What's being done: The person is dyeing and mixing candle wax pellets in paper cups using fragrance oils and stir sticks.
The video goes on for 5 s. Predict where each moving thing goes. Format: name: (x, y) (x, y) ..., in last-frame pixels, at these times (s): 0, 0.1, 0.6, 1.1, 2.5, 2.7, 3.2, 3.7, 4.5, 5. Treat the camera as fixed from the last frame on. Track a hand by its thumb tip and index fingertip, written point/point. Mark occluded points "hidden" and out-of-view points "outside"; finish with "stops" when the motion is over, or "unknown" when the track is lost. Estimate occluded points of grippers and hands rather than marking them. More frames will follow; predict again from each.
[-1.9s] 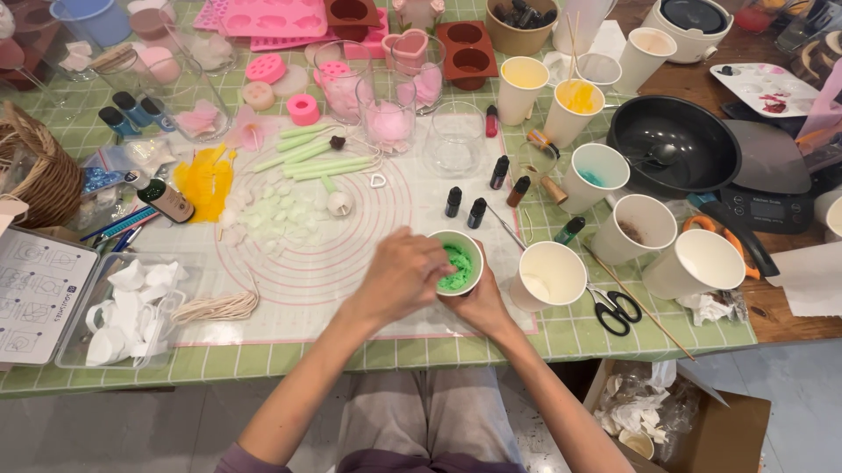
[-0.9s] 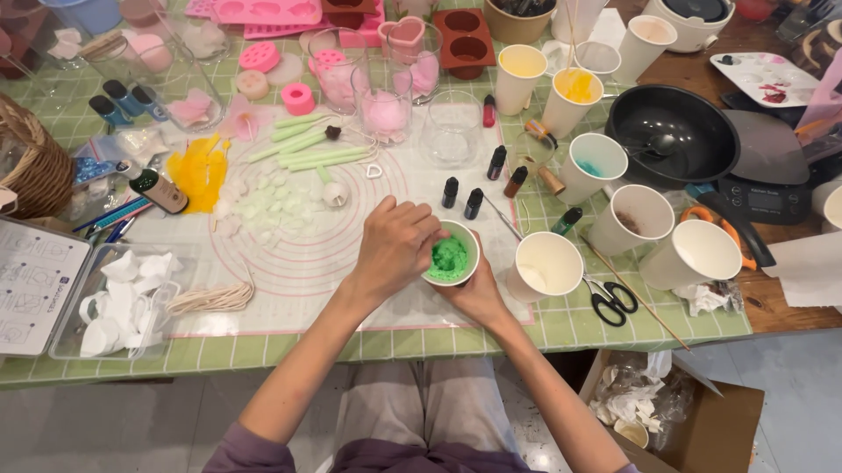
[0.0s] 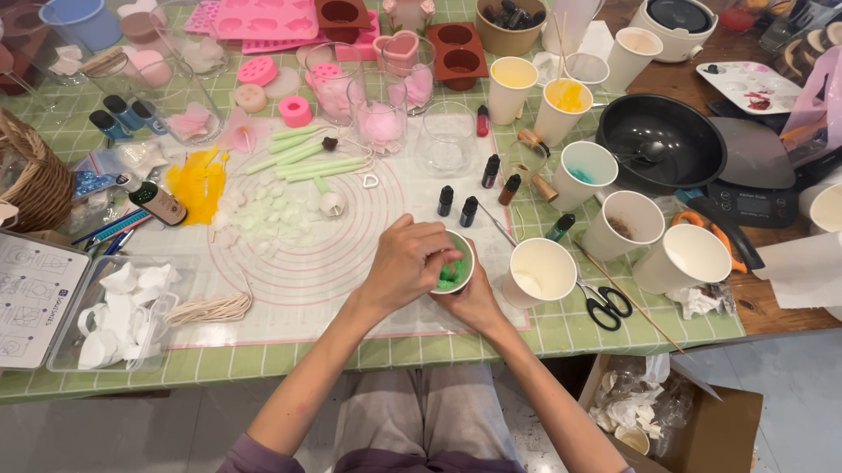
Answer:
pink stirring tool: (451, 268) hidden hidden hidden (444, 262) (447, 251) (444, 239) (438, 236) (441, 242) (446, 239)
left hand: (447, 254)/(442, 258) (442, 246)/(437, 250) (448, 249)/(438, 249) (444, 253)/(435, 257) (454, 239)/(445, 235) (464, 238)/(455, 230) (445, 239)/(441, 233) (437, 236)/(430, 230) (444, 242)/(435, 234) (447, 239)/(441, 235)
right hand: (426, 288)/(442, 236) (423, 288)/(443, 236) (423, 289)/(440, 236) (424, 288)/(441, 237) (431, 280)/(462, 231) (441, 284)/(465, 232) (439, 290)/(454, 239) stops

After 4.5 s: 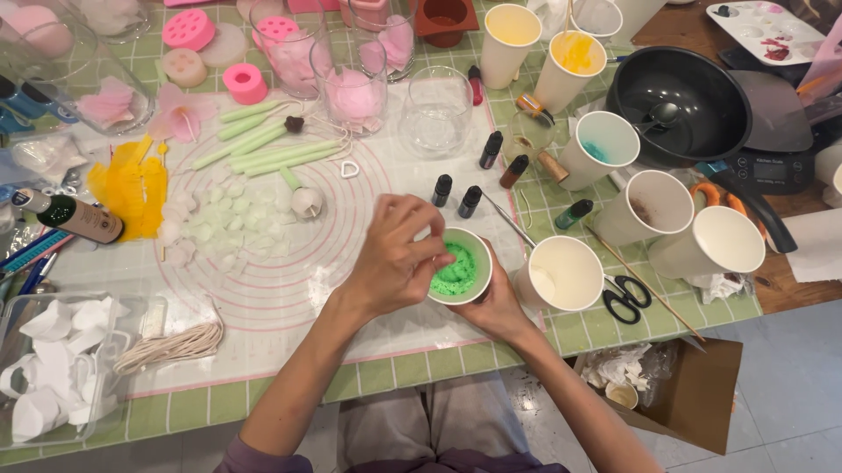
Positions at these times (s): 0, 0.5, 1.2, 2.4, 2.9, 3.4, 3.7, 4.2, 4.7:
left hand: (450, 263)/(440, 256) (455, 262)/(447, 258) (451, 261)/(443, 258) (451, 270)/(447, 265) (454, 268)/(445, 264) (454, 265)/(445, 258) (459, 273)/(456, 270) (449, 272)/(455, 278) (448, 262)/(449, 264)
right hand: (438, 299)/(454, 238) (436, 303)/(454, 239) (439, 300)/(454, 239) (437, 305)/(450, 241) (439, 304)/(451, 242) (438, 306)/(451, 243) (438, 305)/(451, 242) (440, 299)/(456, 241) (446, 292)/(476, 233)

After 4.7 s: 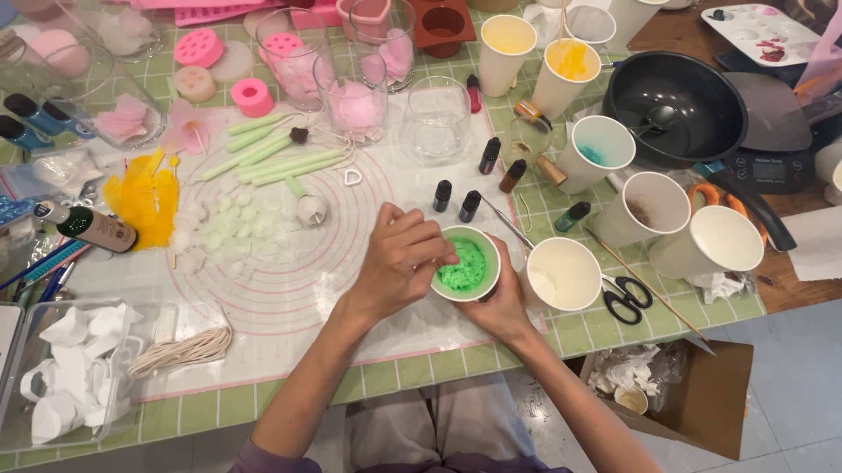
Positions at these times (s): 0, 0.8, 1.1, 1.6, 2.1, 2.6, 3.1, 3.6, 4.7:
paper cup with green wax: (466, 264) (463, 265) (462, 267) (462, 272) (459, 272) (459, 275) (465, 275) (465, 276) (485, 305)
pink stirring tool: hidden (454, 269) (455, 266) (458, 266) (450, 265) (451, 273) (468, 275) (458, 277) (505, 303)
left hand: (445, 260)/(446, 262) (454, 270)/(452, 269) (451, 269)/(450, 267) (456, 269)/(453, 270) (452, 268)/(451, 266) (453, 269)/(450, 269) (466, 278)/(465, 272) (459, 276)/(460, 275) (510, 292)/(509, 280)
right hand: (445, 292)/(474, 234) (441, 297)/(465, 235) (440, 298)/(463, 236) (439, 298)/(461, 240) (440, 299)/(461, 240) (437, 301)/(460, 241) (444, 292)/(467, 239) (442, 297)/(465, 241) (464, 331)/(500, 265)

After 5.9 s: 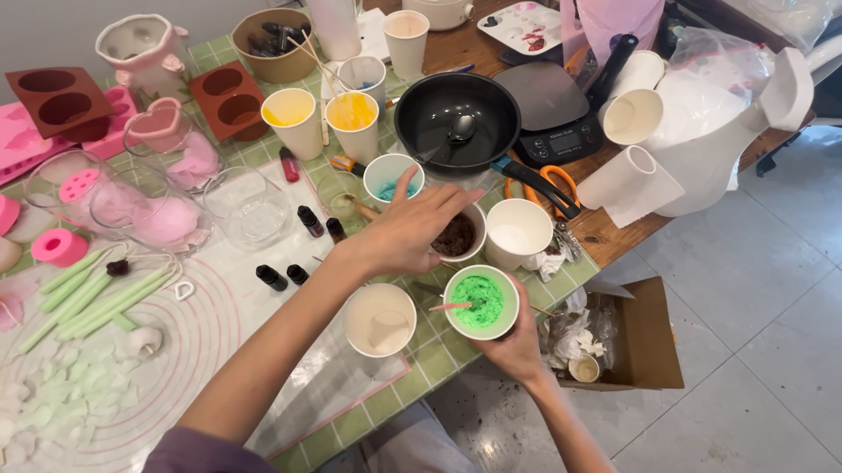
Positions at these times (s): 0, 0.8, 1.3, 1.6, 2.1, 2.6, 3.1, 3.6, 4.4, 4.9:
paper cup with green wax: (480, 304) (486, 306) (533, 295) (539, 298) (477, 330) (386, 413) (262, 374) (268, 360) (286, 341) (289, 346)
pink stirring tool: (455, 306) (461, 316) (501, 295) (506, 296) (465, 350) (347, 379) (227, 408) (243, 410) (248, 357) (264, 359)
paper cup with brown wax: (457, 233) (456, 220) (445, 210) stops
left hand: (433, 266)/(477, 192) (448, 258)/(464, 180) (427, 243)/(435, 208) (456, 268)/(469, 241) (467, 357)/(472, 342) (346, 442)/(331, 444) (231, 422)/(220, 427) (227, 418)/(228, 418) (241, 358)/(246, 363) (260, 348)/(259, 350)
right hand: (462, 331)/(498, 273) (460, 330)/(495, 271) (501, 317)/(543, 277) (506, 314)/(553, 280) (443, 348)/(494, 300) (363, 436)/(387, 369) (267, 396)/(266, 331) (271, 382)/(274, 317) (283, 375)/(289, 306) (278, 379)/(285, 309)

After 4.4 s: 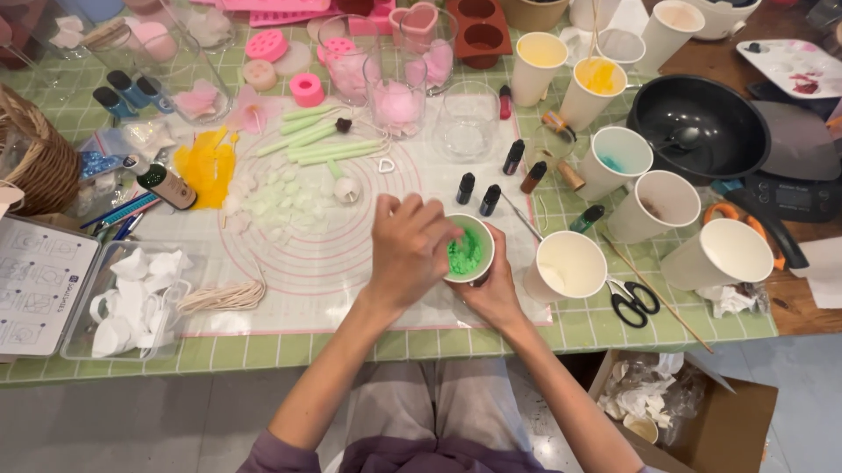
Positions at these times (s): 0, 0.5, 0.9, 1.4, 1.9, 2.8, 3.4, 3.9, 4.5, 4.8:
pink stirring tool: (459, 243) (470, 251) (443, 236) (441, 236) (458, 255) (458, 246) (440, 222) (440, 230) (433, 222) (432, 226)
long wooden stir stick: (658, 294) (658, 294) (658, 294) (658, 294) (658, 294) (658, 294) (658, 294) (480, 275) (495, 272) (488, 270)
left hand: (451, 241)/(458, 247) (470, 241)/(473, 241) (454, 222)/(448, 221) (443, 227)/(435, 226) (461, 249)/(459, 247) (459, 246)/(454, 244) (429, 200)/(416, 210) (426, 216)/(416, 228) (409, 208)/(403, 216) (408, 215)/(412, 218)
right hand: (442, 277)/(475, 223) (441, 277)/(473, 224) (441, 277)/(474, 222) (441, 274)/(473, 222) (443, 274)/(475, 221) (513, 375)/(521, 368) (687, 331)/(694, 326) (496, 330)/(491, 298) (516, 327)/(510, 296) (513, 330)/(507, 298)

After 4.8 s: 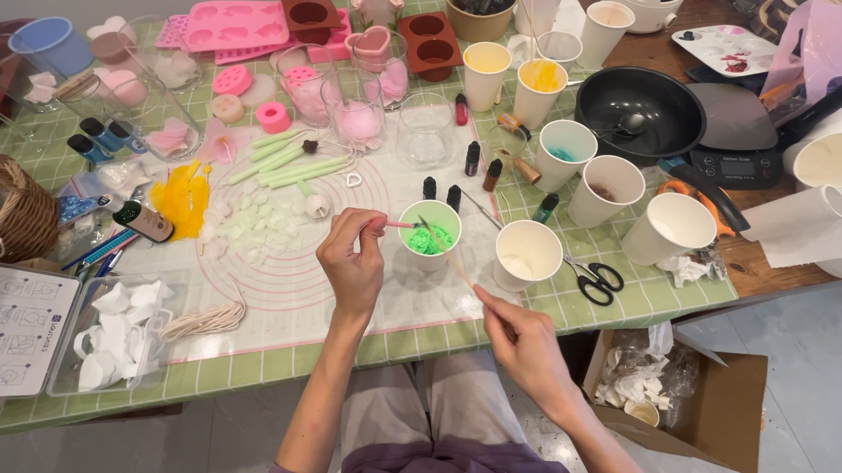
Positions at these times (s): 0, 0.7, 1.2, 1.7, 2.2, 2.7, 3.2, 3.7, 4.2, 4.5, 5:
pink stirring tool: (400, 225) (410, 223) (402, 229) (404, 237) (399, 237) (396, 230) (409, 232) (412, 226) (528, 242) (527, 233) (548, 239)
long wooden stir stick: (450, 256) (458, 259) (458, 261) (452, 266) (448, 266) (455, 263) (462, 261) (494, 264) (644, 290) (611, 263) (608, 263)
left hand: (376, 217)/(380, 219) (383, 223)/(393, 222) (384, 224)/(386, 230) (385, 222)/(380, 230) (371, 217)/(372, 239) (368, 212)/(368, 235) (383, 218)/(387, 220) (383, 215)/(388, 219) (526, 243)/(526, 237) (518, 236)/(519, 228) (460, 267)/(443, 179)
right hand: (488, 316)/(480, 286) (492, 312)/(483, 285) (497, 309)/(490, 284) (495, 324)/(485, 294) (488, 328)/(480, 299) (495, 323)/(487, 294) (503, 316)/(495, 289) (524, 318)/(517, 288) (685, 329)/(685, 316) (643, 295)/(643, 283) (651, 249)/(748, 227)

